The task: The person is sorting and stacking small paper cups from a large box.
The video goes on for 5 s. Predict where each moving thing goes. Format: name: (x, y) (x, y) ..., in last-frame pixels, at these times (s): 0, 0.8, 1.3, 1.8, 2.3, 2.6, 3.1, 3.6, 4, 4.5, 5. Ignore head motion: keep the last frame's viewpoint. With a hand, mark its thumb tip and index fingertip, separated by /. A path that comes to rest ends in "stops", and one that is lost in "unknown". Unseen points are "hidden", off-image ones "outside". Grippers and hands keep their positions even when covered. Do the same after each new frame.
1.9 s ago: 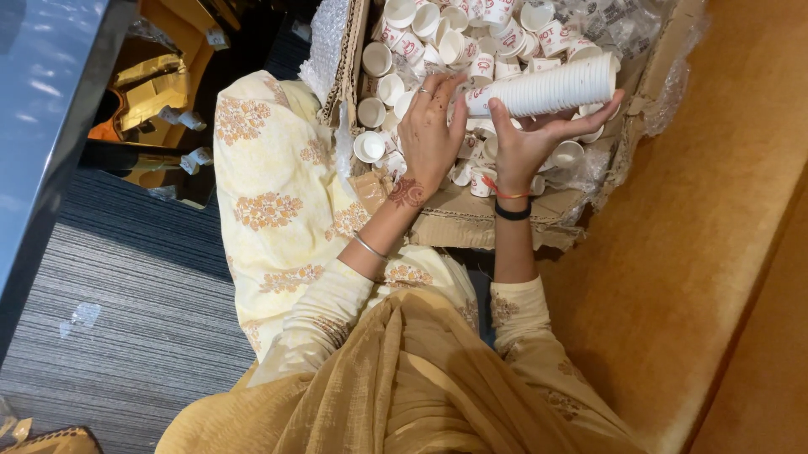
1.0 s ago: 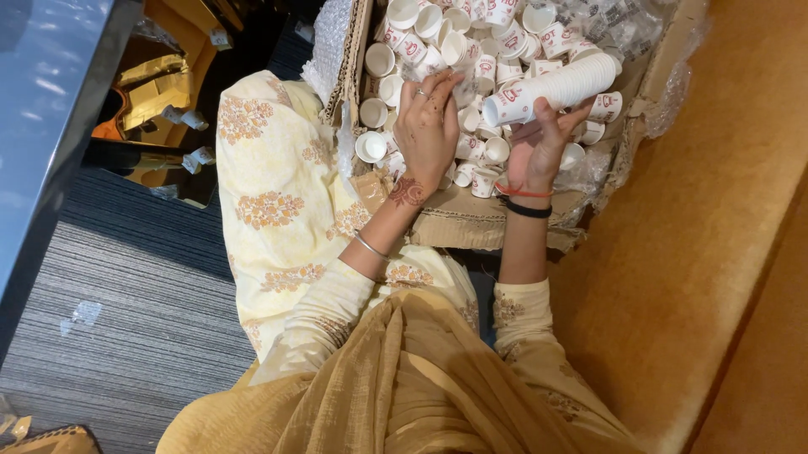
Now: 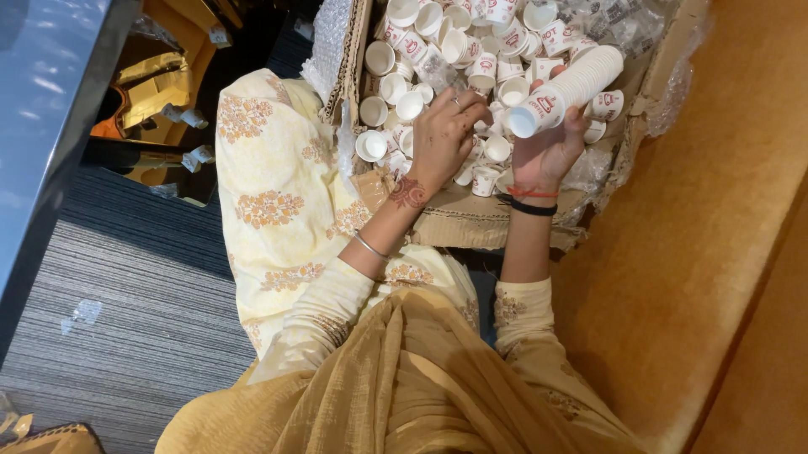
long stack of paper cups: (566, 91) (564, 91) (537, 89) (511, 98) (568, 90) (563, 90) (562, 88) (562, 88) (571, 92) (553, 97) (539, 100)
clear plastic sleeve: (442, 76) (465, 92) (470, 80) (473, 90) (488, 53) (480, 54) (465, 52) (458, 54) (459, 50) (461, 50) (450, 50)
left hand: (466, 128)/(485, 121) (480, 110)/(464, 76) (490, 105)/(458, 63) (474, 100)/(469, 70) (484, 116)/(483, 101) (463, 107)/(472, 85) (461, 93)/(459, 77) (446, 109)/(457, 109) (448, 113)/(471, 89) (465, 110)/(484, 72) (467, 118)/(488, 70)
right hand: (574, 111)/(576, 71) (568, 111)/(574, 71) (550, 107)/(564, 73) (511, 122)/(537, 64) (562, 111)/(593, 76) (560, 110)/(596, 77) (559, 109)/(592, 75) (553, 111)/(593, 77) (538, 111)/(629, 100) (504, 110)/(635, 122) (499, 106)/(618, 114)

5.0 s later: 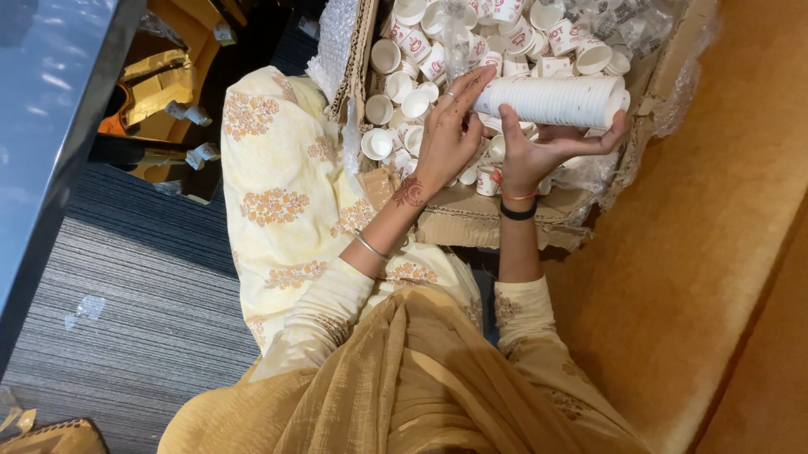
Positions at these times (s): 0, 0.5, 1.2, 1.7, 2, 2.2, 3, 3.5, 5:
long stack of paper cups: (545, 100) (516, 95) (503, 96) (485, 95) (468, 81) (454, 73) (449, 60) (449, 74) (482, 125)
clear plastic sleeve: (457, 48) (435, 46) (428, 49) (424, 48) (424, 51) (429, 55) (449, 63) (450, 75) (490, 129)
left hand: (473, 117)/(495, 68) (462, 112)/(475, 52) (459, 116)/(474, 52) (459, 115)/(471, 50) (460, 118)/(478, 53) (463, 123)/(485, 59) (487, 147)/(527, 106) (491, 126)/(526, 84) (492, 148)/(490, 112)
right hand: (505, 105)/(625, 113) (511, 110)/(568, 112) (494, 111)/(537, 114) (481, 125)/(506, 117) (484, 123)/(492, 104) (487, 128)/(481, 104) (490, 105)/(501, 82) (480, 104)/(487, 79) (510, 115)/(514, 125)

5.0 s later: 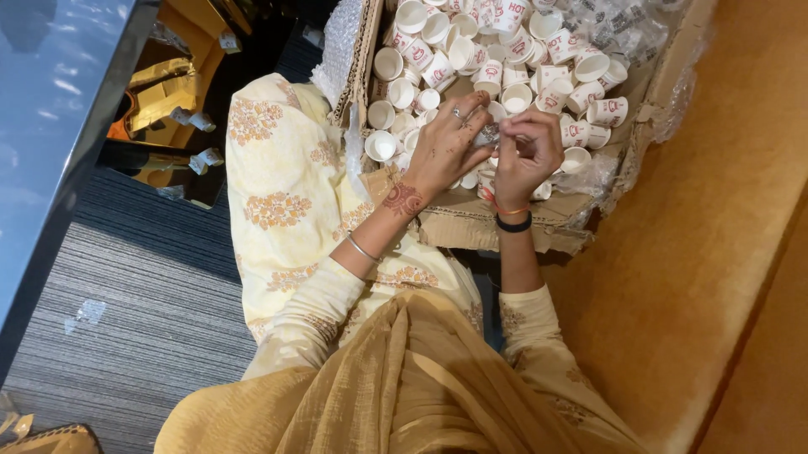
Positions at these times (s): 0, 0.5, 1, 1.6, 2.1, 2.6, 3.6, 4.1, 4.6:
long stack of paper cups: (480, 129) (479, 125) (476, 125) (467, 116) (470, 95) (481, 124) outside hidden hidden
clear plastic sleeve: (487, 132) (480, 131) (474, 132) (464, 119) (468, 98) (481, 126) outside hidden hidden
left hand: (490, 152)/(488, 117) (484, 147)/(484, 123) (481, 145)/(468, 118) (478, 130)/(461, 121) (441, 91)/(423, 90) (455, 172)/(433, 107) outside (405, 67)/(351, 30) (451, 109)/(445, 99)
right hand: (507, 119)/(511, 129) (492, 124)/(490, 107) (488, 137)/(483, 127) (478, 139)/(498, 113) (496, 118)/(520, 87) (520, 139)/(544, 74) (492, 116)/(499, 97) (427, 130)/(421, 102) (479, 112)/(472, 94)

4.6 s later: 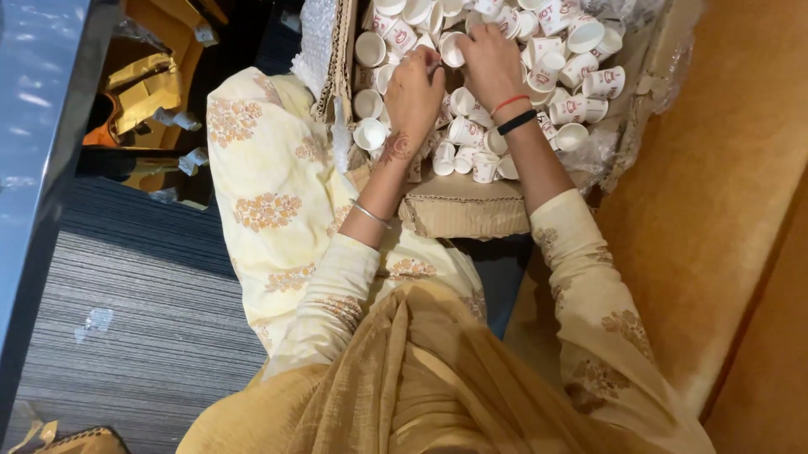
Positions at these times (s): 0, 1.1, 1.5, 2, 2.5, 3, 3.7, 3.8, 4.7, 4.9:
growing stack of paper cups: hidden (444, 93) (455, 82) (429, 68) (430, 85) (449, 96) (416, 63) (394, 59) stops
few nested paper cups: hidden hidden hidden (472, 79) (474, 72) (476, 56) hidden hidden hidden hidden
left hand: (435, 68)/(428, 57) (444, 98)/(446, 73) (463, 99)/(450, 53) (440, 49)/(431, 60) (416, 40)/(439, 56) (458, 60)/(460, 56) (421, 42)/(426, 38) (392, 36)/(400, 32) (373, 36)/(386, 32) (373, 37)/(385, 32)
right hand: (466, 70)/(456, 50) (454, 100)/(461, 98) (461, 81)/(464, 87) (482, 114)/(465, 110) (490, 61)/(474, 53) (491, 43)/(487, 30) (459, 65)/(452, 58) (445, 73)/(436, 62) (413, 98)/(402, 64) (413, 79)/(412, 56)

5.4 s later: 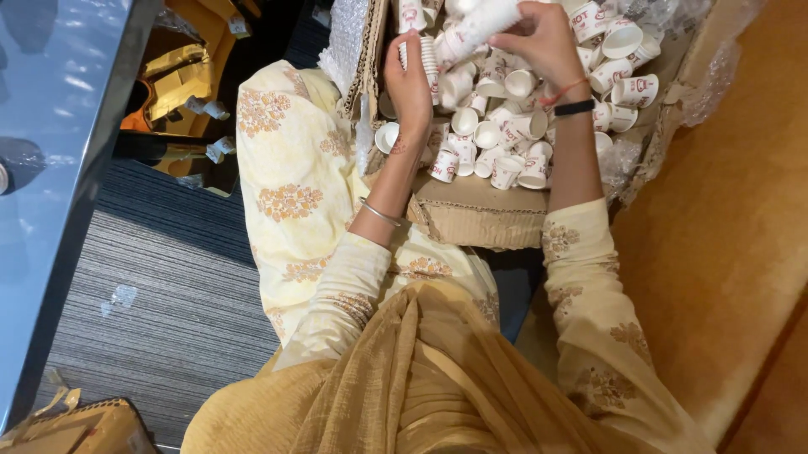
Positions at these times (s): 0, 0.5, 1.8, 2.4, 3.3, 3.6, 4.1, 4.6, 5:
growing stack of paper cups: (423, 63) (465, 89) (428, 61) (425, 56) (435, 45) (437, 46) (437, 33) (442, 24) (448, 33)
medium stack of paper cups: (480, 25) (516, 37) hidden hidden hidden hidden hidden hidden hidden
left hand: (414, 37)/(421, 34) (472, 55)/(481, 49) (434, 42)/(421, 25) (433, 42)/(408, 22) (447, 44)/(420, 17) (450, 47)/(424, 18) (446, 35)/(417, 5) (460, 30)/outside (464, 43)/outside
right hand: (495, 37)/(495, 12) (544, 3)/(531, 8) (520, 42)/(523, 26) (563, 8)/outside (583, 2)/(597, 10) (569, 17)/(582, 25) (508, 83)/(514, 91) outside outside

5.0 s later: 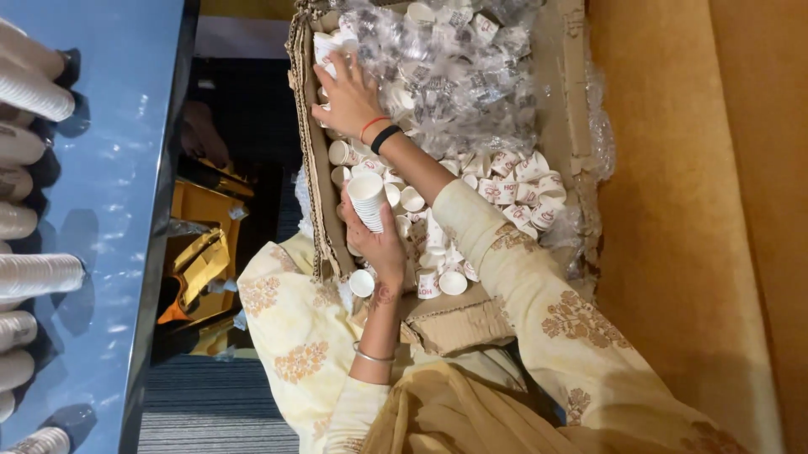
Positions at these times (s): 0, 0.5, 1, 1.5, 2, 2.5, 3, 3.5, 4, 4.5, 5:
growing stack of paper cups: (369, 202) (372, 200) (373, 199) (397, 201) (399, 206) (376, 204) (401, 218) (411, 223) (422, 236) (401, 211) (408, 217)
short stack of paper cups: (437, 235) (437, 235) (437, 235) (437, 235) (437, 235) (437, 235) (452, 267) (466, 208) (444, 215) hidden hidden
left hand: (383, 203)/(346, 183) (387, 201)/(350, 183) (389, 204)/(344, 187) (409, 204)/(370, 182) (401, 198)/(377, 169) (372, 191)/(348, 171) (393, 195)/(397, 167) (410, 204)/(408, 170) (440, 229)/(441, 192) (403, 199)/(408, 177) (406, 206)/(412, 181)
right hand: (316, 107)/(316, 67) (354, 154)/(381, 145) (446, 228)/(438, 214) (420, 235)/(420, 222) (424, 158)/(414, 143) (444, 244)/(434, 236) (487, 269)/(448, 247) (488, 179)/(474, 175) (444, 199)/(432, 190) (399, 246)/(410, 156) (419, 185)/(423, 182)

